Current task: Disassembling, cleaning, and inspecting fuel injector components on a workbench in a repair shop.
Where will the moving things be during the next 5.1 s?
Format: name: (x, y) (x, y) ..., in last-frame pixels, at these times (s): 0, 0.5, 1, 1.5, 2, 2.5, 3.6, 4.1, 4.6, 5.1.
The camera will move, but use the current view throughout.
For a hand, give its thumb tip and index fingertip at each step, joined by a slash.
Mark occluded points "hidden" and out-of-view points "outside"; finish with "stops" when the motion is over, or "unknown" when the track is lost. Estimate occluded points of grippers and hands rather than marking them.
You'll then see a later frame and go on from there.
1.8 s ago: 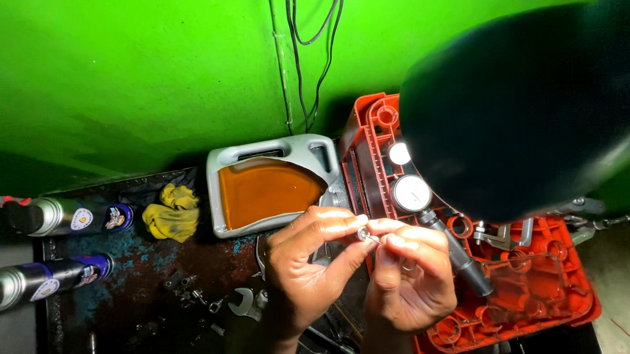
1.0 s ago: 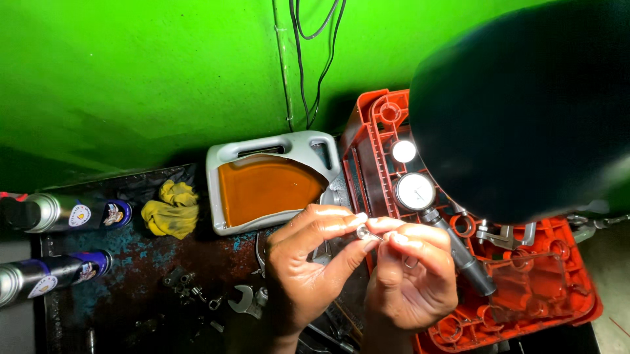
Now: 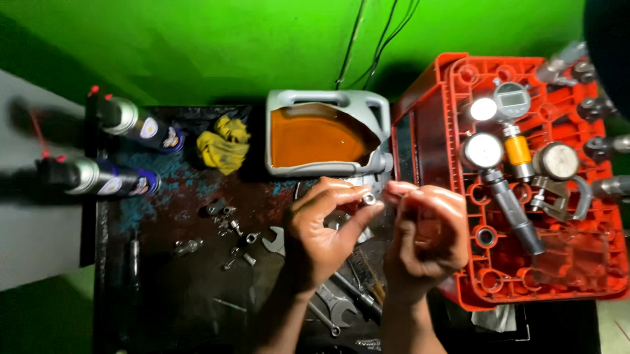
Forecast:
spray can with red straw: (101, 180) (101, 180) (78, 171) (228, 289) (299, 291) (320, 281) (311, 299) (314, 310) (306, 311) (259, 277)
small round metal valve piece: (369, 200) (171, 262) (35, 319) (154, 215) (302, 181) (320, 177) (310, 170) (311, 178) (308, 187) (202, 194)
left hand: (377, 206)/(366, 192) (178, 268)/(171, 257) (50, 323)/(36, 310) (165, 221)/(152, 208) (309, 185)/(304, 176) (324, 178)/(326, 170) (309, 177)/(313, 159) (317, 184)/(317, 168) (312, 187)/(313, 182) (210, 199)/(202, 185)
right hand: (410, 202)/(411, 200) (259, 285)/(256, 267) (57, 190)/(55, 144) (200, 294)/(217, 249) (284, 276)/(312, 242) (309, 261)/(333, 231) (294, 276)/(322, 242) (298, 280)/(325, 243) (292, 273)/(318, 240) (244, 256)/(275, 217)

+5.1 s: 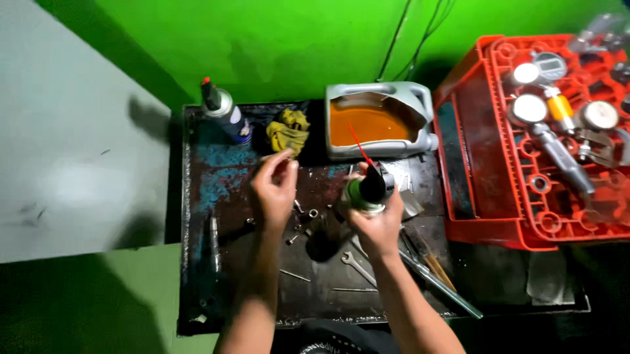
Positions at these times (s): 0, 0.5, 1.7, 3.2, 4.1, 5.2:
spray can with red straw: (362, 202) (227, 175) stops
small round metal valve piece: (290, 159) (193, 196) (547, 68) (557, 87) (559, 86) (414, 181)
left hand: (295, 164)/(291, 151) (197, 196)/(189, 184) (551, 58)/(556, 52) (564, 75)/(567, 65) (567, 77)/(567, 67) (389, 217)/(395, 209)
right hand: (332, 204)/(357, 169) (215, 191)/(219, 150) (525, 78)/(556, 58) (545, 103)/(548, 89) (550, 104)/(548, 87) (410, 187)/(417, 173)

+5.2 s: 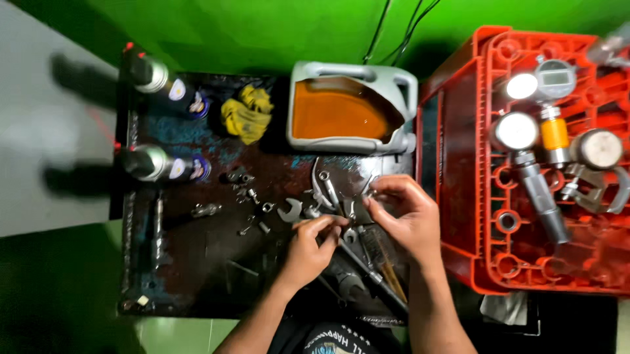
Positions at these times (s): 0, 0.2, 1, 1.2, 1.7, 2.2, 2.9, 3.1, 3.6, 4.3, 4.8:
spray can with red straw: (165, 165) (165, 165) (165, 165) (165, 165) (165, 165) (165, 165) (165, 165) (165, 165) (165, 165) (165, 165) (154, 153)
small round metal valve piece: (368, 197) (301, 260) (207, 266) (213, 263) (221, 257) (213, 257) (210, 242) (203, 233) (190, 177) (182, 175) (182, 175)
thin steel valve rod: (242, 267) (242, 267) (241, 260) (243, 261) (228, 266) (226, 262) (220, 250) (215, 240) (201, 220) (181, 192) (181, 192)
dark metal fuel injector body: (206, 209) (206, 209) (206, 209) (206, 209) (206, 209) (206, 209) (206, 209) (206, 209) (206, 209) (203, 218) (165, 211)
left hand: (339, 229)/(346, 222) (300, 269)/(303, 252) (208, 269)/(210, 260) (211, 261)/(216, 253) (219, 255)/(224, 244) (215, 253)/(211, 249) (212, 247)/(212, 227) (215, 241)/(209, 225) (195, 185)/(192, 174) (195, 221)/(210, 217) (161, 210)/(156, 204)
right hand: (363, 202)/(373, 188) (299, 267)/(305, 256) (249, 270)/(247, 264) (246, 272)/(244, 260) (232, 275)/(226, 265) (229, 272)/(227, 263) (219, 259)/(223, 255) (210, 252)/(215, 245) (241, 262)/(247, 254) (193, 228)/(193, 217) (126, 180)/(122, 137)

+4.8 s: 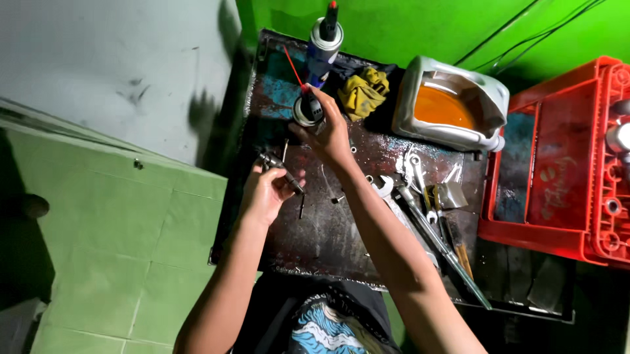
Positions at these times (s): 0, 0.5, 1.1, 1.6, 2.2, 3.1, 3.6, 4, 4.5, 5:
spray can with red straw: (309, 112) (368, 234) (379, 254) (381, 248) (387, 256) (398, 252) (396, 229) stops
dark metal fuel injector body: (281, 171) (317, 155) (347, 155) (348, 154) (359, 154) (409, 148) (412, 131) stops
left hand: (285, 168)/(276, 162) (322, 145)/(317, 147) (361, 147)/(342, 138) (362, 145)/(341, 135) (371, 146)/(353, 131) (427, 143)/(414, 131) (428, 128)/(417, 114) stops
right hand: (291, 130)/(312, 89) (352, 247)/(374, 201) (369, 250)/(391, 225) (374, 242)/(393, 216) (392, 242)/(407, 220) (421, 233)/(432, 214) (430, 209)/(437, 196) (431, 208)/(438, 194) (432, 209)/(438, 194) (426, 210)/(438, 193)

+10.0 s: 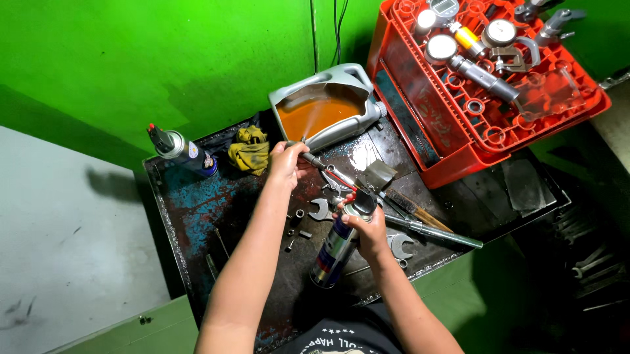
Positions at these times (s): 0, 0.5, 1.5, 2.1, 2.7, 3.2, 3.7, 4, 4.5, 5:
spray can with red straw: (341, 242) (346, 248) (329, 238) (328, 242) (331, 242) (326, 238) (333, 241) (332, 231) (375, 238) (372, 255)
dark metal fuel injector body: (305, 154) (291, 148) (296, 162) (300, 163) (295, 160) (298, 162) (300, 161) (300, 159) (278, 180) (278, 275)
left hand: (308, 149)/(298, 145) (294, 141)/(275, 131) (301, 169)/(302, 152) (306, 159)/(310, 157) (298, 157)/(306, 154) (305, 166)/(308, 153) (304, 158)/(310, 155) (299, 156)/(308, 154) (287, 178)/(280, 162) (281, 267)/(270, 256)
right hand: (339, 220)/(348, 199) (340, 227)/(352, 202) (312, 222)/(323, 197) (312, 224)/(322, 198) (312, 223)/(324, 198) (309, 217)/(322, 194) (313, 220)/(322, 197) (309, 221)/(320, 192) (361, 229)/(377, 199) (356, 250)/(370, 223)

